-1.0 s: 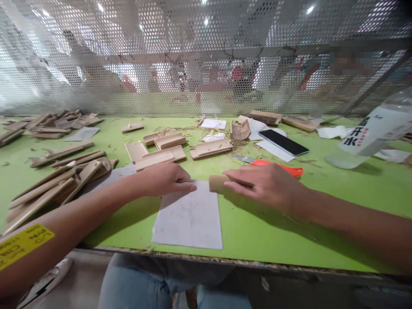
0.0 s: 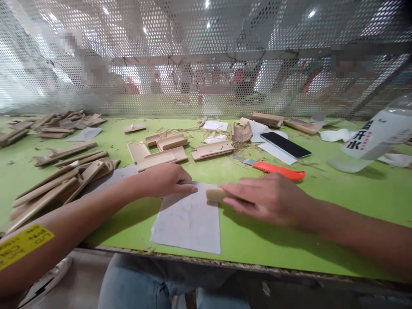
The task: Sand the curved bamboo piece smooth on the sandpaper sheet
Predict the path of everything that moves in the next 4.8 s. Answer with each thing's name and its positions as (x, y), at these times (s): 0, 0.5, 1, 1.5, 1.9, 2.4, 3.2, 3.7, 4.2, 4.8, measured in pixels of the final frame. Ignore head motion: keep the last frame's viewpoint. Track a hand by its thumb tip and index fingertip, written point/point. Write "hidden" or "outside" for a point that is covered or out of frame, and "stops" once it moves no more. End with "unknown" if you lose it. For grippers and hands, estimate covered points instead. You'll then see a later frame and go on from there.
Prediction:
curved bamboo piece: (227, 195) (226, 193) (226, 199) (227, 185) (226, 200) (228, 184) (226, 192) (228, 188) (225, 195) (226, 200)

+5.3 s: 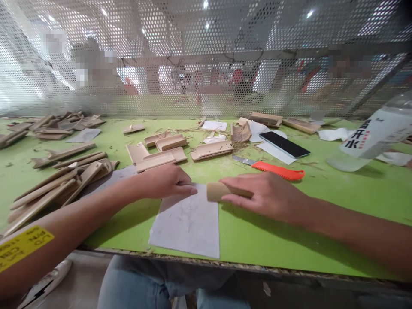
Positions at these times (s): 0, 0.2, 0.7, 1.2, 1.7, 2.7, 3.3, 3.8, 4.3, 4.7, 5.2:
curved bamboo piece: (229, 191) (228, 192) (228, 198) (230, 188) (229, 194) (225, 206) (226, 189) (226, 203) (227, 193) (223, 188) (222, 202)
left hand: (198, 190)/(176, 193) (197, 190)/(176, 193) (197, 190)/(176, 193) (197, 189)/(175, 191) (197, 189)/(175, 192) (193, 188)/(172, 191) (196, 188)/(174, 192) (194, 189)/(172, 190) (193, 185)/(171, 188) (191, 184)/(168, 186) (192, 186)/(170, 189)
right hand: (225, 200)/(216, 187) (223, 203)/(215, 189) (223, 200)/(216, 186) (230, 194)/(230, 189) (229, 202)/(233, 208) (226, 208)/(228, 213) (227, 202)/(221, 207) (227, 206)/(217, 209) (226, 202)/(235, 207) (221, 199)/(238, 206) (223, 208)/(241, 213)

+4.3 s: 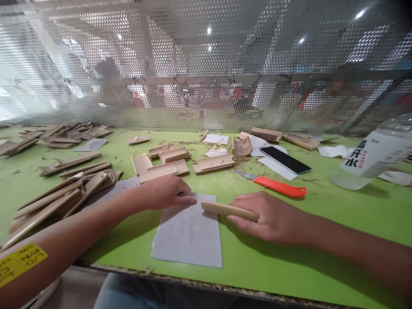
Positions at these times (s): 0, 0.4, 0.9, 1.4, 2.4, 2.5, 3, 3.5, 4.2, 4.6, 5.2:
curved bamboo piece: (230, 211) (227, 206) (226, 220) (230, 207) (230, 222) (229, 224) (232, 207) (231, 216) (231, 206) (234, 201) (229, 203)
right hand: (229, 220)/(238, 226) (225, 217)/(242, 225) (227, 226)/(245, 232) (230, 224)/(242, 231) (232, 227)/(237, 235) (232, 229)/(236, 237) (232, 221)/(239, 230) (232, 224)/(247, 229) (233, 219)/(239, 226) (233, 218)/(248, 227) (228, 220)/(235, 225)

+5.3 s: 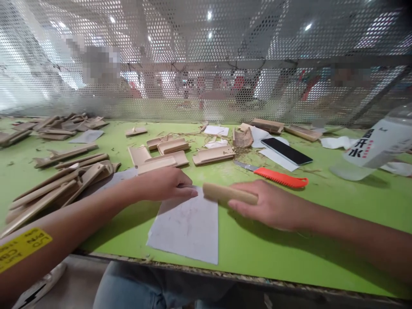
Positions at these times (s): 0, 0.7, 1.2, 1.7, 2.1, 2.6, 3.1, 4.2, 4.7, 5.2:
curved bamboo piece: (230, 195) (229, 218) (228, 195) (228, 216) (227, 202) (229, 219) (231, 200) (231, 212) (230, 200) (232, 207)
right hand: (229, 206)/(234, 211) (229, 218)/(237, 227) (231, 216)/(219, 218) (231, 221)/(225, 225) (232, 222)/(224, 224) (237, 225)/(245, 235) (234, 218)/(250, 225) (229, 218)/(210, 195) (230, 216)/(211, 194) (230, 216)/(212, 198)

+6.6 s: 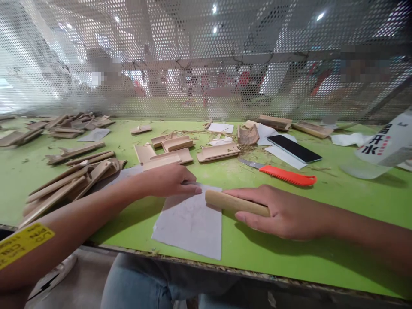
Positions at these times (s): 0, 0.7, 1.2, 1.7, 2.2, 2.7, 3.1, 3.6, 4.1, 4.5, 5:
curved bamboo piece: (237, 204) (237, 209) (236, 192) (237, 210) (237, 191) (237, 205) (235, 204) (236, 191) (235, 198) (235, 202) (235, 194)
right hand: (237, 214)/(218, 200) (237, 215)/(221, 205) (237, 212)/(223, 203) (238, 216)/(226, 212) (238, 211)/(232, 210) (238, 214)/(232, 212) (237, 216)/(235, 217) (237, 207)/(233, 207) (239, 212)/(233, 211) (240, 216)/(240, 217) (239, 212)/(239, 212)

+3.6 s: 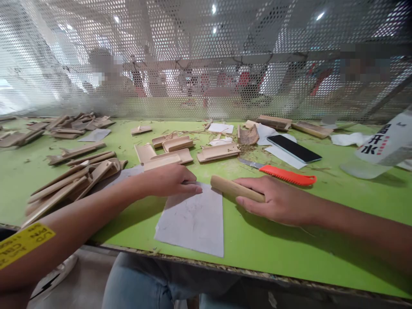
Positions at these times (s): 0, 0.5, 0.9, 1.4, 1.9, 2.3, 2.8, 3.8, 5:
curved bamboo piece: (237, 191) (235, 198) (236, 201) (236, 193) (236, 197) (236, 197) (236, 201) (235, 196) (234, 204)
right hand: (238, 206)/(234, 206) (240, 211)/(234, 211) (241, 215)/(241, 216) (240, 211)/(240, 212) (240, 210)/(243, 212) (241, 212)/(242, 213) (241, 214)/(250, 216) (242, 215)/(251, 216) (241, 217)/(251, 218)

